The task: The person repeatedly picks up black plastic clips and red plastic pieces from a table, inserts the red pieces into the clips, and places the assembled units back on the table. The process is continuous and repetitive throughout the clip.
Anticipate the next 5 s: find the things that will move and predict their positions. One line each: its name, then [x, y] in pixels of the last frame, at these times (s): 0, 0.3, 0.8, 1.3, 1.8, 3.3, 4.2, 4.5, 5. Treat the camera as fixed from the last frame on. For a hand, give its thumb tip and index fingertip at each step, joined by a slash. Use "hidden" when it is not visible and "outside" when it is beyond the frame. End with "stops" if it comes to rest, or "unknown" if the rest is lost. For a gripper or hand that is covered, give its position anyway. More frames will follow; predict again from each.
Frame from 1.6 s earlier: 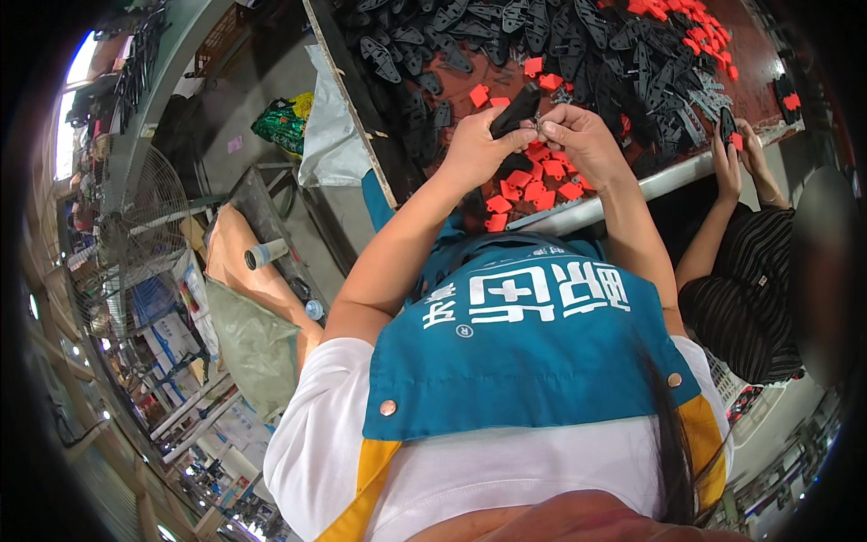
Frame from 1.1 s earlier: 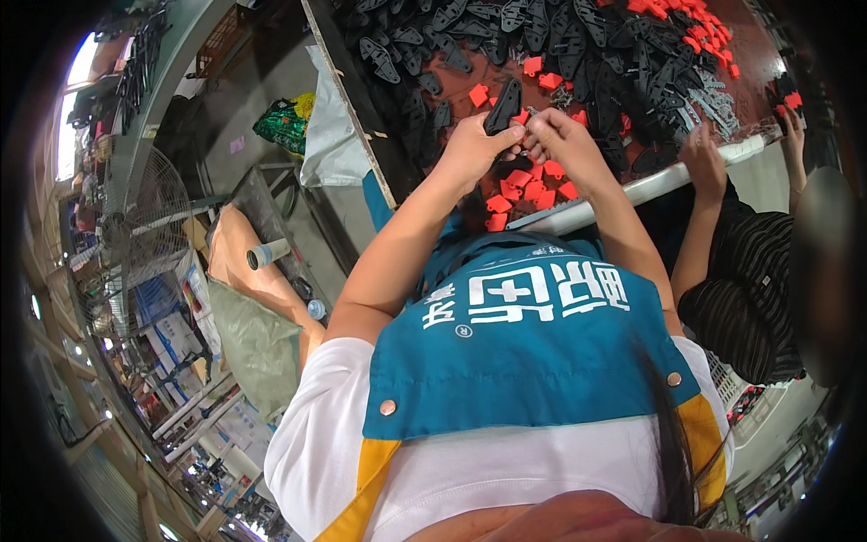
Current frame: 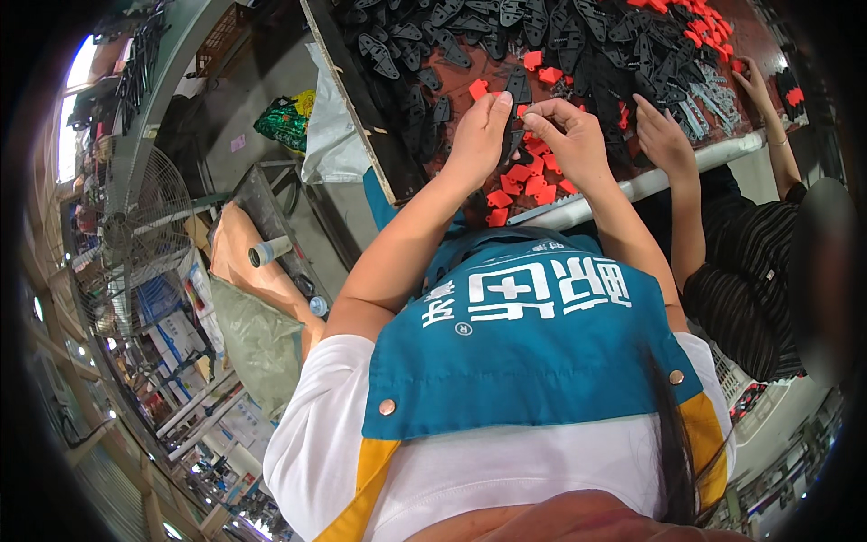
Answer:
black plastic clip: [516, 108] [559, 52] hidden hidden hidden hidden hidden hidden hidden
black plastic clip: hidden hidden hidden [454, 54] [487, 98] hidden hidden hidden hidden
black plastic clip: hidden hidden hidden hidden hidden hidden [458, 88] [509, 97] [499, 113]
left hand: [505, 95]/[514, 115] [474, 55]/[462, 59] [442, 122]/[432, 105] [468, 82]/[450, 71] [486, 82]/[483, 71] [464, 102]/[460, 89] [461, 66]/[472, 54] [536, 101]/[529, 85] [521, 78]/[520, 81]
right hand: [530, 117]/[526, 115] [575, 55]/[575, 52] [466, 104]/[462, 99] [488, 76]/[492, 74] [506, 93]/[504, 89] [507, 74]/[509, 68] [539, 103]/[541, 95] [545, 80]/[540, 74] [534, 83]/[534, 75]

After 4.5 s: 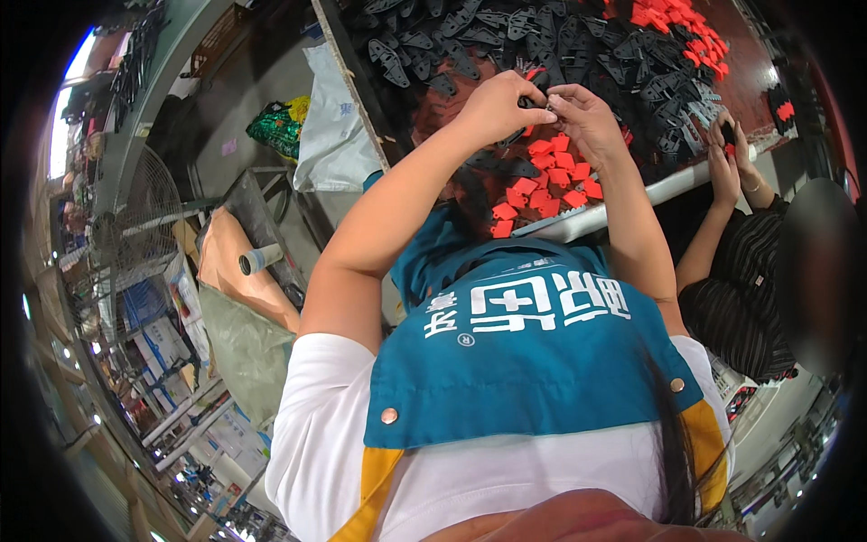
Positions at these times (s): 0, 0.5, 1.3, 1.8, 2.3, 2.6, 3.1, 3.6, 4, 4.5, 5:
black plastic clip: [520, 111] [508, 126] [510, 121] [514, 119] [509, 126] [509, 129] [519, 110] [514, 109] [511, 106] [511, 102] hidden
small metal springs: [550, 106] [538, 94] [543, 92] [541, 84] [541, 90] [539, 93] [522, 78] [526, 79] [517, 69] [517, 65] [512, 74]
left hand: [547, 116]/[539, 101] [532, 93]/[530, 96] [533, 87]/[533, 93] [534, 86]/[536, 90] [537, 93]/[537, 97] [532, 91]/[536, 107] [516, 74]/[526, 85] [520, 74]/[529, 85] [515, 69]/[524, 79] [513, 68]/[520, 76] [460, 147]/[463, 127]
right hand: [555, 96]/[549, 91] [545, 99]/[544, 91] [554, 88]/[548, 99] [551, 89]/[546, 98] [548, 89]/[546, 93] [553, 93]/[553, 89] [545, 99]/[543, 99] [539, 98]/[539, 99] [534, 98]/[538, 96] [532, 89]/[536, 89] [605, 85]/[602, 87]

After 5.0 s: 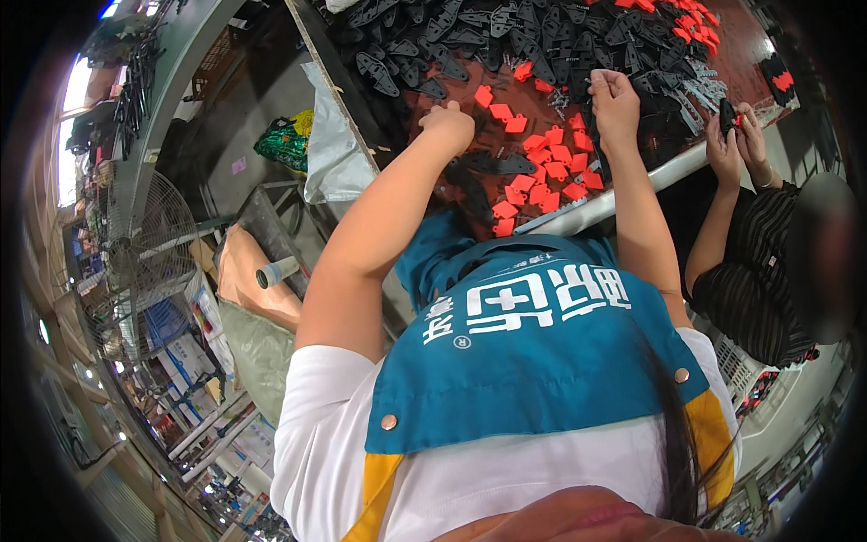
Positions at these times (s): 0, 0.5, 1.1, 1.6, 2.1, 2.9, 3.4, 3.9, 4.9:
black plastic clip: hidden [482, 109] [497, 109] [503, 109] hidden hidden hidden hidden hidden
black plastic clip: hidden hidden hidden hidden hidden hidden [525, 34] [546, 59] hidden
left hand: [457, 149]/[459, 129] [490, 82]/[497, 88] [501, 82]/[509, 88] [506, 82]/[517, 89] [501, 79]/[505, 86] [497, 25]/[462, 14] [521, 42]/[521, 42] [543, 71]/[540, 67] [551, 147]/[569, 118]
right hand: [594, 72]/[591, 74] [533, 98]/[532, 91] [517, 97]/[518, 93] [517, 95]/[521, 96] [591, 65]/[595, 62] [575, 89]/[572, 86] [568, 62]/[562, 58] [571, 64]/[566, 63] [619, 117]/[627, 108]

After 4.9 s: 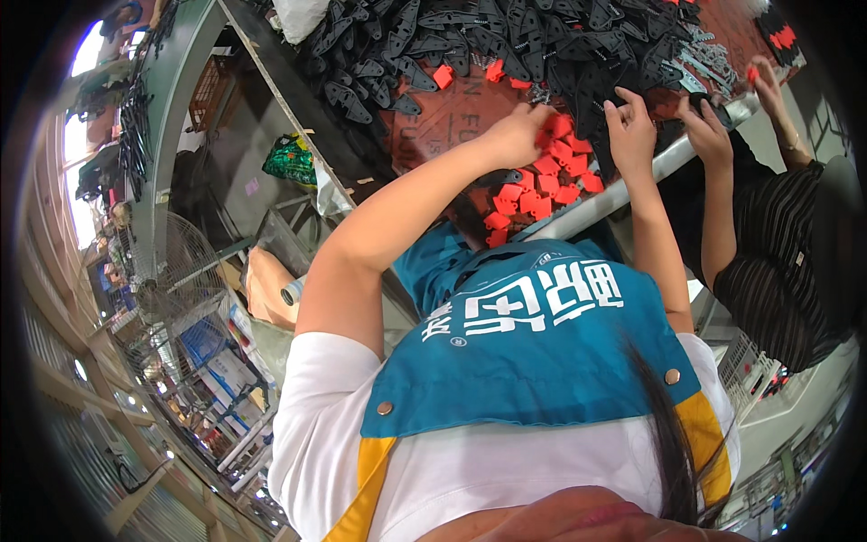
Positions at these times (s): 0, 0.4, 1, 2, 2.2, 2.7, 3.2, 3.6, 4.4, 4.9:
black plastic clip: hidden hidden hidden [485, 121] [514, 115] [509, 115] [511, 108] [595, 17] hidden hidden
left hand: [538, 147]/[555, 112] [453, 38]/[459, 12] [460, 74]/[442, 38] [490, 97]/[495, 93] [512, 115]/[512, 111] [511, 113]/[513, 113] [511, 108]/[514, 102] [382, 49]/[389, 41] [371, 46]/[377, 38] [373, 43]/[372, 37]
right hand: [608, 103]/[617, 91] [611, 102]/[618, 90] [585, 107]/[587, 96] [544, 109]/[532, 94] [543, 103]/[537, 99] [535, 121]/[532, 114] [523, 102]/[526, 107] [588, 15]/[600, 9] [485, 39]/[491, 24] [455, 72]/[464, 38]

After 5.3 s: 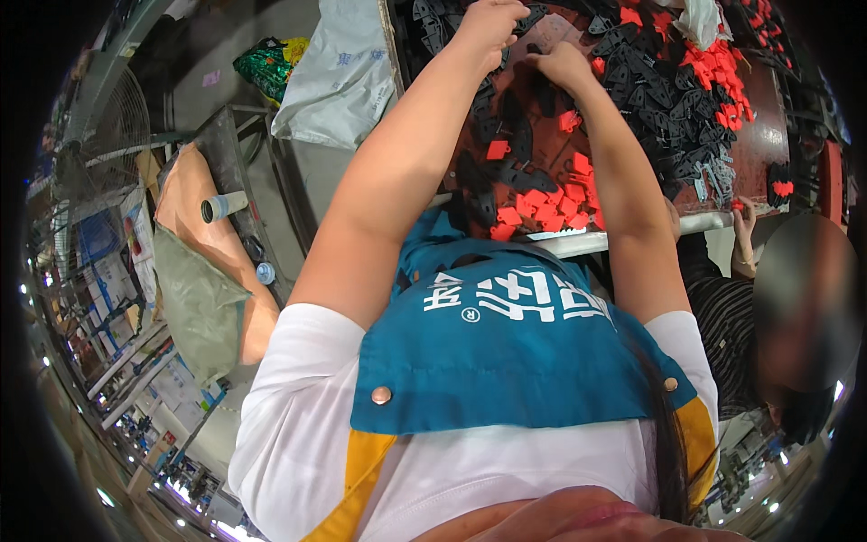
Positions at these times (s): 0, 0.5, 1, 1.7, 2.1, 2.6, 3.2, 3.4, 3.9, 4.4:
black plastic clip: hidden hidden [541, 32] [563, 66] [618, 51] hidden hidden hidden hidden hidden
black plastic clip: [520, 133] [520, 133] [520, 133] [520, 133] [520, 133] [520, 133] [527, 137] [528, 136] [598, 109] [600, 108]
left hand: [524, 13]/[524, 8] [526, 0]/outside [546, 23]/[555, 22] [572, 59]/[574, 51] [577, 44]/[561, 29] [526, 1]/outside [506, 125]/[536, 111] [510, 124]/[534, 106] [585, 94]/[593, 94] [595, 95]/[601, 93]
right hand: [525, 66]/[551, 69] [518, 112]/[523, 107] [518, 126]/[527, 123] [583, 70]/[581, 68] [629, 69]/[633, 76] [554, 70]/[558, 59] [620, 110]/[622, 108] [621, 123]/[622, 118] [619, 118]/[615, 112] [608, 110]/[604, 108]

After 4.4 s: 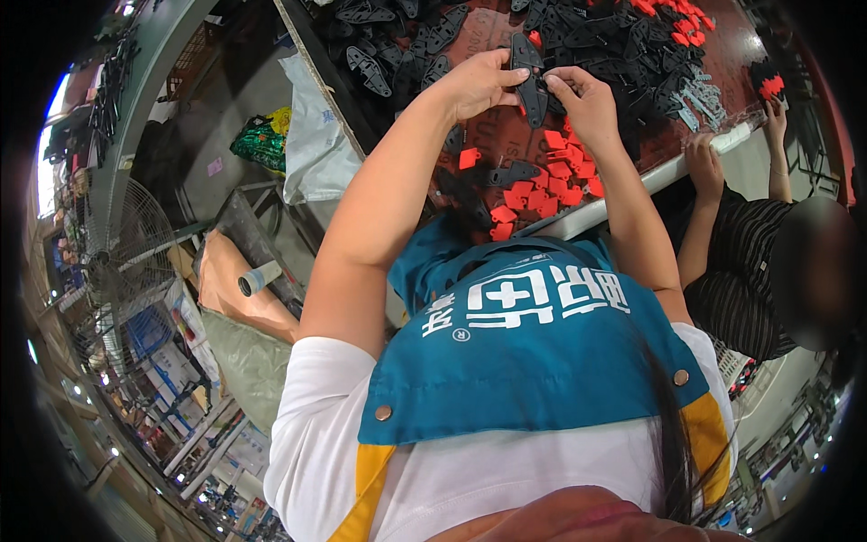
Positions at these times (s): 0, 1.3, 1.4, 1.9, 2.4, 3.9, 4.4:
black plastic clip: [523, 70] [523, 70] [523, 70] [516, 47] hidden hidden hidden
black plastic clip: hidden hidden hidden hidden [442, 29] [509, 57] [514, 60]
left hand: [529, 69]/[536, 65] [468, 21]/[456, 11] [468, 22]/[460, 14] [494, 34]/[493, 30] [415, 4]/[425, 8] [509, 53]/[511, 46] [512, 58]/[513, 47]
right hand: [549, 78]/[546, 77] [550, 113]/[543, 92] [540, 84]/[536, 68] [516, 53]/[518, 34] [478, 118]/[473, 100] [533, 55]/[530, 49] [523, 50]/[528, 56]

